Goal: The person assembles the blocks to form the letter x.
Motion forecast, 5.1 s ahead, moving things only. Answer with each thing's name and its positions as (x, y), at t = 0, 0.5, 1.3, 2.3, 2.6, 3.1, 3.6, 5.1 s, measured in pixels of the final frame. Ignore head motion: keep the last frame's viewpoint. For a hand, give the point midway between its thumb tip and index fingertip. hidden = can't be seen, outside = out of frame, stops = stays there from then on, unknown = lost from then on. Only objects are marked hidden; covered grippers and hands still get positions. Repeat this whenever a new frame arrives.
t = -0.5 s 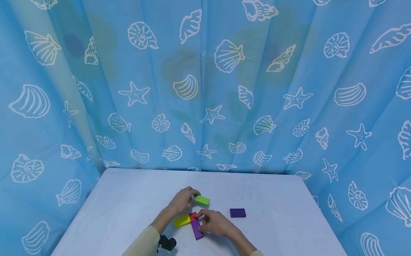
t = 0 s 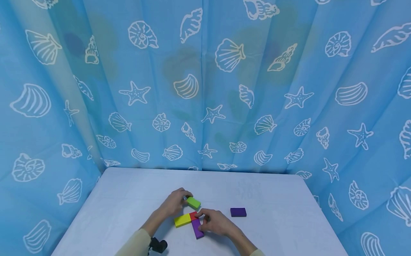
left hand: (193, 197) (191, 199) (196, 199) (196, 199) (197, 201) (198, 209) stops
right hand: (200, 219) (200, 219) (200, 219) (200, 219) (200, 219) (200, 220) (200, 219) (226, 200)

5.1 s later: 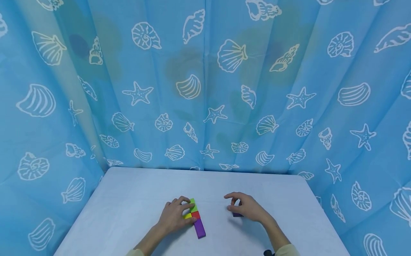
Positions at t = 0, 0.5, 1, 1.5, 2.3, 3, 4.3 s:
dark purple block: (240, 213) (240, 213) (240, 212) (239, 212) (223, 209) (213, 210) (207, 212)
right hand: (228, 200) (240, 206) (241, 209) (239, 209) (225, 206) (215, 207) (208, 209)

